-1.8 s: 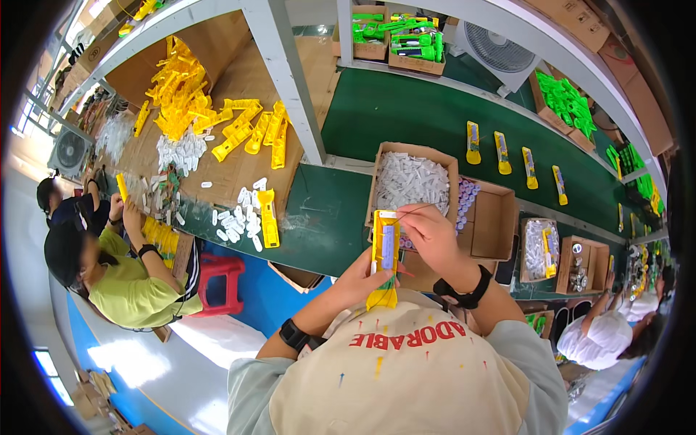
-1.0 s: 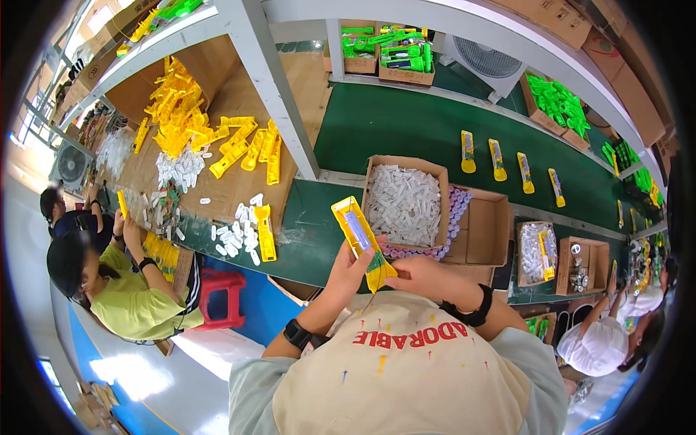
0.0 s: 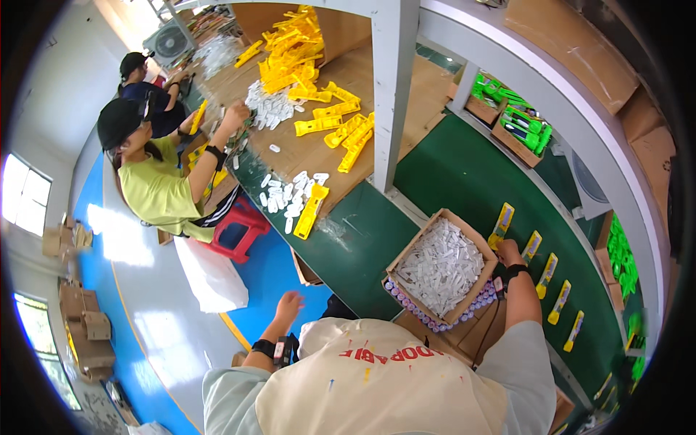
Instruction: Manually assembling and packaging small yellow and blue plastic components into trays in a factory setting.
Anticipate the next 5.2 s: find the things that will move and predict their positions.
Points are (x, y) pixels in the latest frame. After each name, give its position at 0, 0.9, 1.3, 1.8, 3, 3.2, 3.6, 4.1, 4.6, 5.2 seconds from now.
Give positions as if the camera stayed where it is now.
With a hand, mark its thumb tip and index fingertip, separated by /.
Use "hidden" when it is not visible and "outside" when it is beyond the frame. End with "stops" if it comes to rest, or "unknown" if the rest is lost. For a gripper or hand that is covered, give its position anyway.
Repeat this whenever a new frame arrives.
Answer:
yellow flashlight housing with battery: (501, 226) (498, 267) stops
handful of small white plastic parts: hidden hidden hidden hidden (354, 294) (355, 296) (360, 291) (364, 281) (396, 290) (369, 289)
left hand: (299, 303)/(300, 298) (318, 298)/(320, 300) (306, 306)/(307, 308) (308, 305)/(310, 307) (358, 276)/(367, 283) (361, 280)/(366, 287) (367, 276)/(372, 281) (368, 265)/(378, 268) (396, 276)/(415, 271) (376, 272)/(380, 279)
right hand: (496, 241)/(495, 248) (428, 287)/(428, 285) (427, 287)/(425, 282) (419, 273)/(426, 269) (394, 278)/(398, 271) (423, 269)/(423, 262) (415, 273)/(413, 266) (421, 271)/(424, 263) (409, 298)/(411, 288) (426, 282)/(429, 272)

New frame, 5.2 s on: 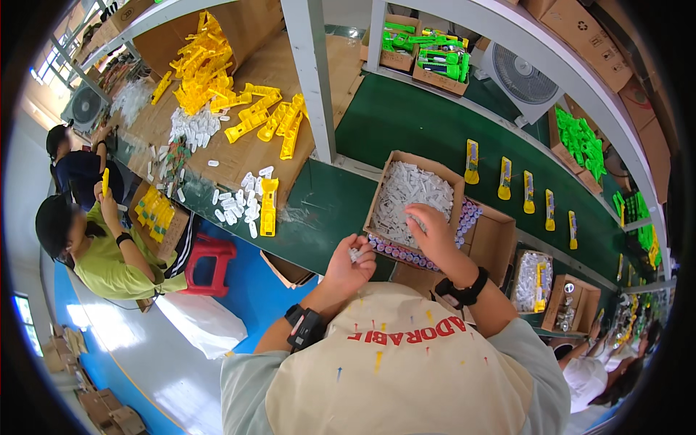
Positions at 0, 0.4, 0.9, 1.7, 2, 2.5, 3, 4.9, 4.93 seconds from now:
right hand: (407, 224)/(407, 214) (384, 217)/(391, 212) (392, 224)/(394, 218) (397, 206)/(394, 202) (389, 204)/(388, 203) (408, 203)/(407, 200) (407, 213)/(406, 206) (415, 215)/(409, 210) (417, 214)/(412, 210)

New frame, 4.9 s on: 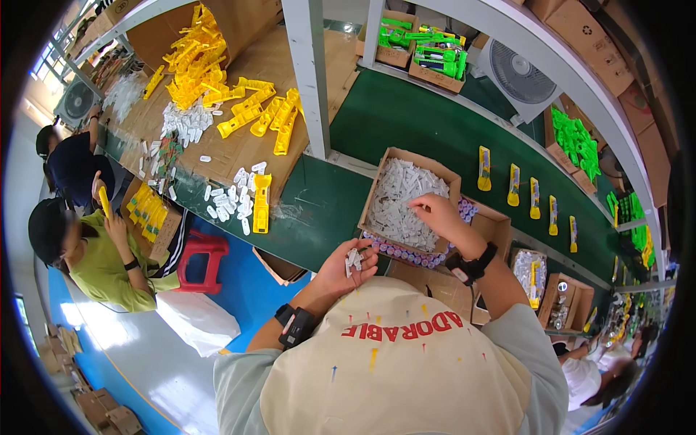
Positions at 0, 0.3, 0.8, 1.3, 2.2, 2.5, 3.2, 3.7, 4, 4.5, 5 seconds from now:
handful of small white plastic parts: (353, 261) (355, 259) (356, 261) (357, 267) (356, 264) (357, 265) (357, 265) (379, 245) (383, 248) stops
left hand: (353, 240)/(368, 243) (355, 241)/(370, 241) (355, 241)/(370, 242) (361, 245)/(368, 245) (361, 243)/(368, 244) (361, 243)/(368, 243) (360, 244)/(368, 243) (379, 221)/(390, 222) (380, 227)/(395, 226) (380, 229)/(396, 228) (375, 227)/(392, 227)
right hand: (413, 212)/(408, 207) (412, 219)/(408, 213) (397, 228)/(394, 220) (414, 221)/(411, 217) (411, 219)/(411, 221) (409, 221)/(410, 220) (413, 219)/(415, 215) (408, 222)/(401, 222) (397, 242)/(396, 236) (400, 238)/(399, 237) (402, 250)/(397, 241)

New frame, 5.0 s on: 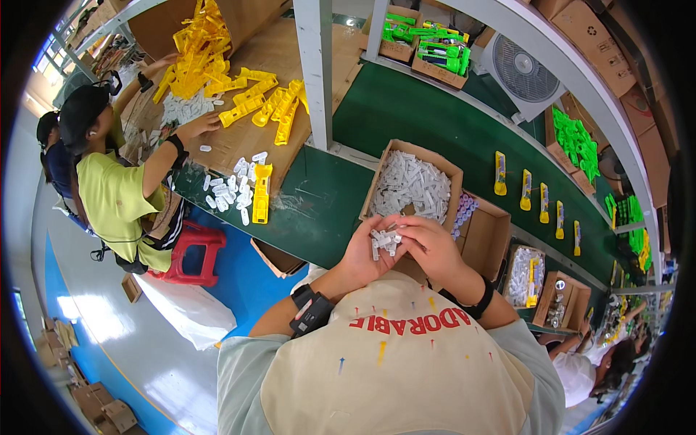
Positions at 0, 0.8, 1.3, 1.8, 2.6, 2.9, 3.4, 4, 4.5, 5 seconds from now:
handful of small white plastic parts: (385, 243) (346, 247) (348, 247) (348, 248) (366, 259) (363, 257) (363, 260) (370, 260) (365, 257) (356, 255)
left hand: (377, 217)/(395, 218) (345, 225)/(349, 231) (346, 225)/(351, 231) (347, 226)/(352, 232) (366, 236)/(379, 239) (366, 235)/(372, 242) (371, 238)/(378, 239) (367, 233)/(379, 241) (367, 234)/(380, 241) (358, 232)/(370, 241)
right hand: (404, 241)/(400, 232) (427, 228)/(420, 223) (425, 220)/(424, 216) (440, 207)/(436, 202) (381, 258)/(378, 246) (406, 217)/(404, 213) (417, 215)/(416, 211) (377, 248)/(375, 245) (421, 206)/(414, 206) (400, 233)/(394, 223)

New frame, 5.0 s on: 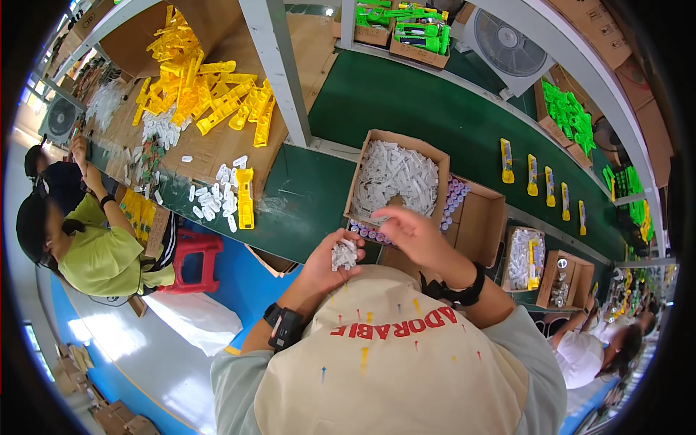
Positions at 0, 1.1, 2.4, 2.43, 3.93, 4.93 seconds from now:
handful of small white plastic parts: (344, 254) (306, 273) (362, 261) (362, 261) (361, 254) (362, 253)
left hand: (343, 231)/(356, 239) (302, 250)/(305, 262) (368, 242)/(374, 247) (367, 240)/(373, 246) (368, 235)/(373, 240) (363, 230)/(376, 237)
right hand: (385, 230)/(378, 219) (399, 223)/(398, 216) (424, 227)/(422, 230) (425, 227)/(423, 230) (399, 230)/(397, 227) (388, 235)/(383, 230)

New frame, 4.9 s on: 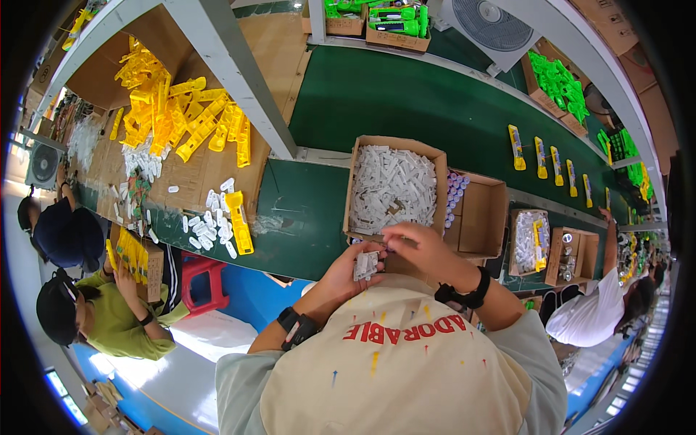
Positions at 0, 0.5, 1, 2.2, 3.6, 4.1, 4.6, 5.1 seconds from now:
right hand: (391, 247)/(385, 242) (393, 236)/(395, 236) (391, 237)/(390, 233) (395, 220)/(392, 211) (393, 232)/(396, 229) (406, 219)/(408, 211) (395, 221)/(400, 217) (401, 218)/(401, 216)

